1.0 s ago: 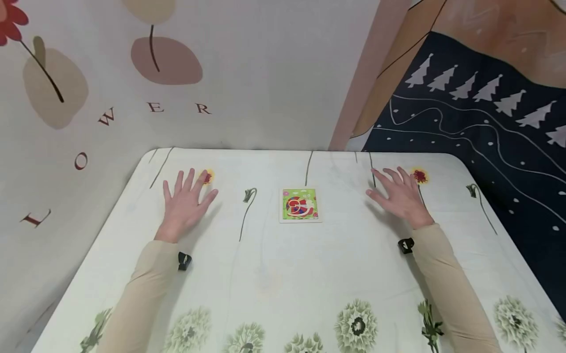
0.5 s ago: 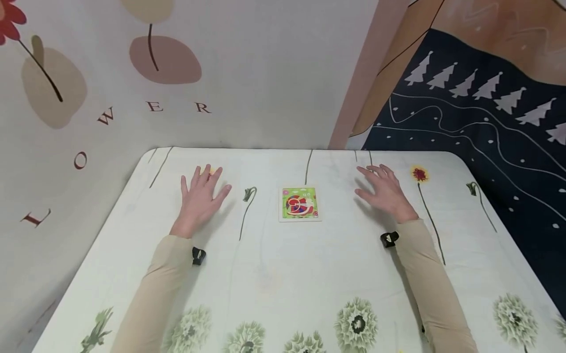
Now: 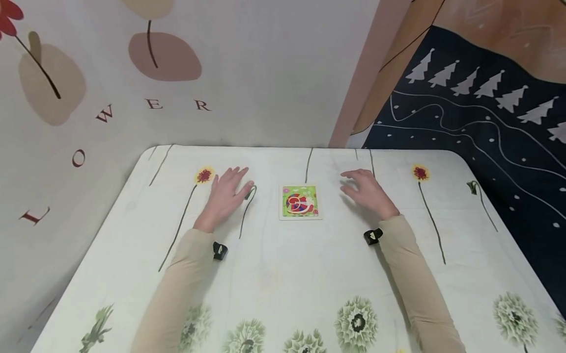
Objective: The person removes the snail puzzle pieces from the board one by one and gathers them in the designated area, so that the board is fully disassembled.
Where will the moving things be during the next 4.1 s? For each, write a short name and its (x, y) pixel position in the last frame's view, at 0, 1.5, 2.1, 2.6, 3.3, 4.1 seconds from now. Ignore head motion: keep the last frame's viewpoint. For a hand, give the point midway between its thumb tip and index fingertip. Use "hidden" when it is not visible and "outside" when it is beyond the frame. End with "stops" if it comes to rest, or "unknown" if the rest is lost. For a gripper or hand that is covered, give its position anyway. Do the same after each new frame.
left hand: (241, 176) (290, 198) stops
right hand: (335, 181) (308, 191) stops

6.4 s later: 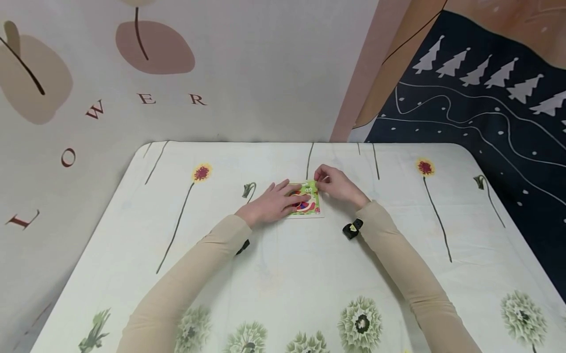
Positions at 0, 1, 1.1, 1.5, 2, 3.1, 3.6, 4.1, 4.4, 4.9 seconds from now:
green corner puzzle piece: (311, 186) (329, 184) (331, 183) (342, 183) (356, 182) (375, 180) stops
right hand: (309, 182) (326, 178) (330, 178) (341, 177) (354, 177) (371, 173) (370, 176) stops

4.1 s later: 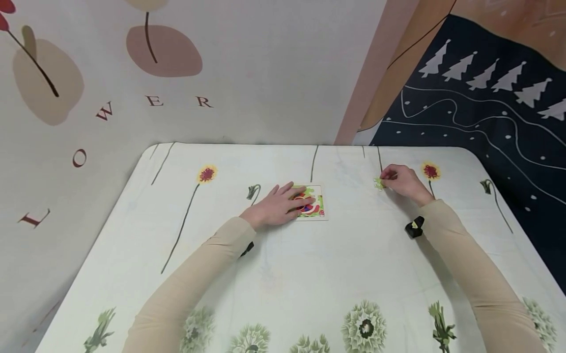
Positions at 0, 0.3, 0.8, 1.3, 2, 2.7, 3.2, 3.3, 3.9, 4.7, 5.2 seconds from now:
right hand: (374, 180) (373, 180) (373, 180) (368, 172) (338, 175) (310, 186) (303, 189) (303, 189) (303, 187) (299, 184) (305, 184)

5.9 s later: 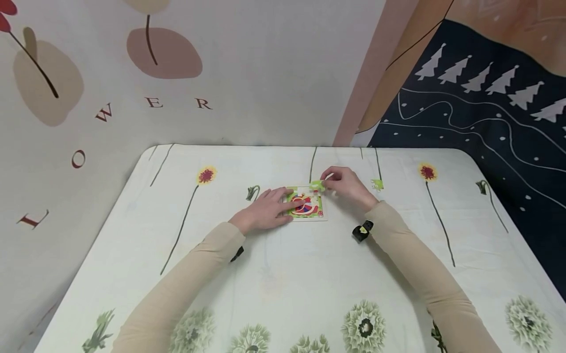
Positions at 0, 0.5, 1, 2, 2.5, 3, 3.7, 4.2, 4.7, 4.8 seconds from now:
green edge puzzle piece with red tab: (317, 185) (324, 186) (335, 185) (357, 181) (360, 182) stops
right hand: (314, 181) (321, 182) (333, 181) (354, 175) (357, 176) (359, 177) (359, 178) (359, 179) (357, 183) (357, 183)

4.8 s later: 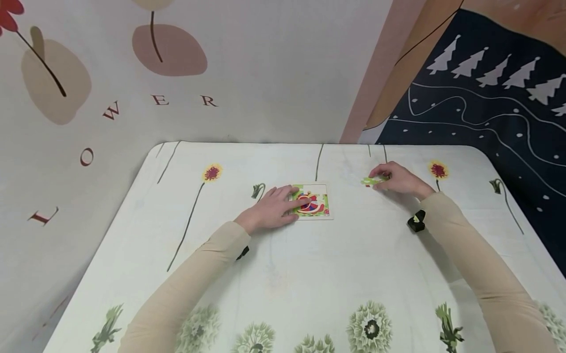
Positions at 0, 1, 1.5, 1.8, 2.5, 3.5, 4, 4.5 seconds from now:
right hand: (364, 182) (360, 177) (341, 178) (327, 179) (304, 186) (297, 189) (298, 188) (294, 183)

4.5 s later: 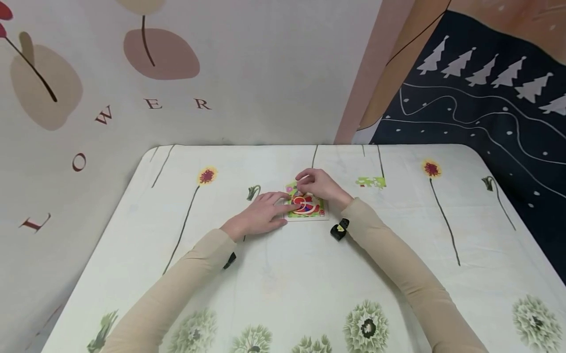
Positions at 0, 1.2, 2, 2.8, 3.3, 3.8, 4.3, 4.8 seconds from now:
green puzzle piece with pink flower: (292, 188) (303, 187) (312, 186) (326, 183) (338, 180) (342, 181) (347, 181) (349, 181)
right hand: (289, 184) (298, 183) (309, 181) (325, 177) (335, 175) (339, 175) (344, 176) (346, 176)

